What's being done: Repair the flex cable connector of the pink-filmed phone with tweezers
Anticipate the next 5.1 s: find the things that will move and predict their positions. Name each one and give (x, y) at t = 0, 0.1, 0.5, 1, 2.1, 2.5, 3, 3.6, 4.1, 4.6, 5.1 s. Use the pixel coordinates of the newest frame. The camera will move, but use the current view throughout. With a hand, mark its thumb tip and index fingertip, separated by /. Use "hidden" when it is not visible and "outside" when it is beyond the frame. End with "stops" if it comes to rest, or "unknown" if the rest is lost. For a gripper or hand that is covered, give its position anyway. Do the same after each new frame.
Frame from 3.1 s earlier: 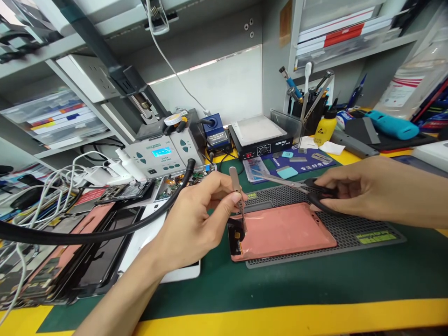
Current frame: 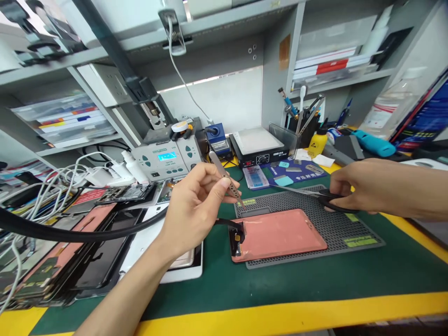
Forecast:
silver perforated tweezers: (227, 180) (226, 178) (220, 176) (224, 189) (282, 143) (276, 150) (274, 155) (274, 156) (270, 158) (273, 156) (284, 154)
left hand: (235, 180)/(228, 184) (234, 177)/(227, 184) (221, 166)/(217, 175) (221, 173)/(228, 168) (247, 192)/(245, 206) (239, 193)/(242, 197) (237, 202)/(240, 204) (235, 202)/(236, 206) (236, 198)/(241, 201) (235, 198)/(240, 202) (233, 201)/(238, 203)
right hand: (326, 201)/(342, 198) (325, 199)/(345, 195) (288, 188)/(288, 193) (229, 209)/(241, 214) (258, 157)/(266, 167) (256, 162)/(261, 172) (251, 174)/(256, 180) (250, 178)/(257, 182) (251, 165)/(258, 179) (258, 168)/(254, 177) (265, 171)/(258, 171)

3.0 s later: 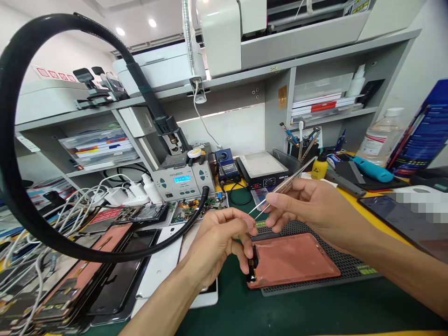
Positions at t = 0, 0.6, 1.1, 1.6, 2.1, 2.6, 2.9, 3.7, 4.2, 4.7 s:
silver perforated tweezers: (283, 186) (284, 188) (280, 189) (283, 187) (292, 187) (282, 209) (276, 216) stops
left hand: (252, 226)/(255, 227) (250, 225)/(251, 230) (252, 222)/(257, 225) (251, 222)/(256, 226) (250, 225)/(255, 228) (246, 218)/(245, 224) (246, 230)/(247, 238) (246, 240)/(246, 248) stops
right hand: (265, 202)/(269, 206) (264, 205)/(269, 208) (265, 194)/(270, 206) (271, 197)/(267, 204) (277, 200)/(271, 199) (263, 227)/(267, 230) (263, 234)/(265, 237) stops

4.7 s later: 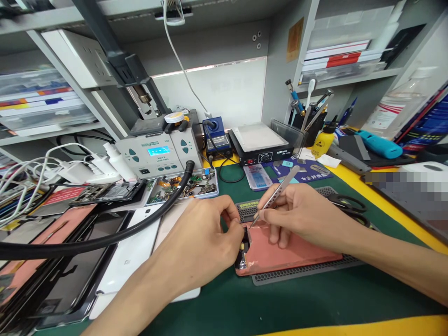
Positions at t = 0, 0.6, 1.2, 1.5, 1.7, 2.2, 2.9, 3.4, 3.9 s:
left hand: (236, 223)/(237, 233) (235, 223)/(236, 233) (236, 222)/(238, 232) (235, 221)/(237, 232) (236, 219)/(238, 229) (237, 200)/(233, 209) (231, 238)/(229, 250) (226, 236)/(224, 248) (228, 235)/(226, 248)
right hand: (259, 217)/(264, 221) (259, 218)/(263, 221) (260, 218)/(265, 222) (260, 218)/(264, 223) (260, 217)/(265, 222) (259, 206)/(262, 209) (261, 227)/(263, 231) stops

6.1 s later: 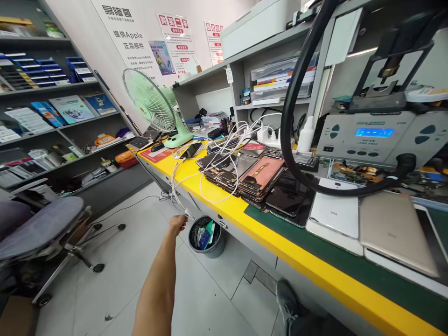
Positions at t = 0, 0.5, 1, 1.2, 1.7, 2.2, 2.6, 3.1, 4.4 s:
left hand: (190, 213)/(189, 215) (202, 230)/(199, 235) unknown

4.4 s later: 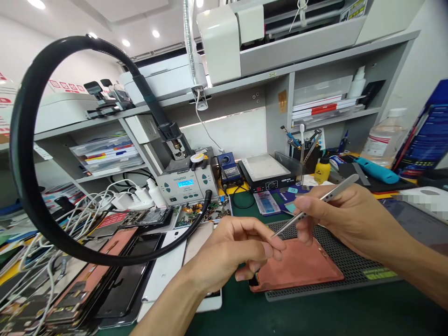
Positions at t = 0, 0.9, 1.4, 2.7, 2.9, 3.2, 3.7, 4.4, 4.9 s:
silver perforated tweezers: (315, 205) (314, 205) (314, 207) (309, 212) (320, 200) (303, 219) (293, 246) (250, 211) (248, 210)
left hand: (276, 254)/(282, 248) (274, 253)/(282, 249) (267, 233)/(284, 251) (267, 252)/(273, 259) (269, 245)/(273, 254) (278, 231)/(273, 241) (312, 269)/(290, 278) (265, 216)/(256, 231) (264, 214)/(256, 230)
right hand: (292, 205)/(298, 222) (291, 202)/(297, 225) (294, 196)/(295, 218) (292, 204)/(296, 219) (299, 190)/(306, 211) (284, 211)/(292, 225) (267, 225)/(274, 237) (269, 240)/(270, 249) (268, 245)/(268, 248)

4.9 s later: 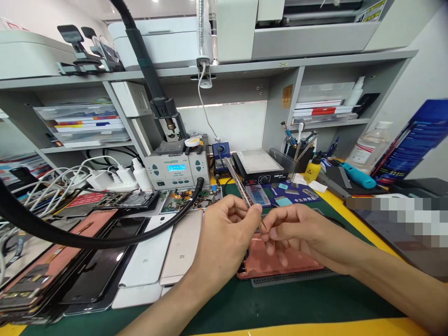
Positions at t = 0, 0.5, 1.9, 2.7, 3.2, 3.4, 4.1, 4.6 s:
silver perforated tweezers: (247, 199) (248, 199) (234, 185) (242, 188) (242, 188) (241, 188) (238, 186) (239, 185)
left hand: (263, 204)/(253, 219) (265, 201)/(256, 218) (248, 190)/(252, 196) (264, 199)/(258, 219) (263, 199)/(256, 218) (263, 199)/(262, 213) (250, 191)/(254, 199) (255, 192)/(251, 211)
right hand: (265, 234)/(264, 237) (268, 227)/(265, 234) (274, 225)/(273, 233) (271, 223)/(271, 231) (270, 224)/(270, 230) (270, 224)/(272, 232) (277, 215)/(269, 224) (273, 211)/(273, 233)

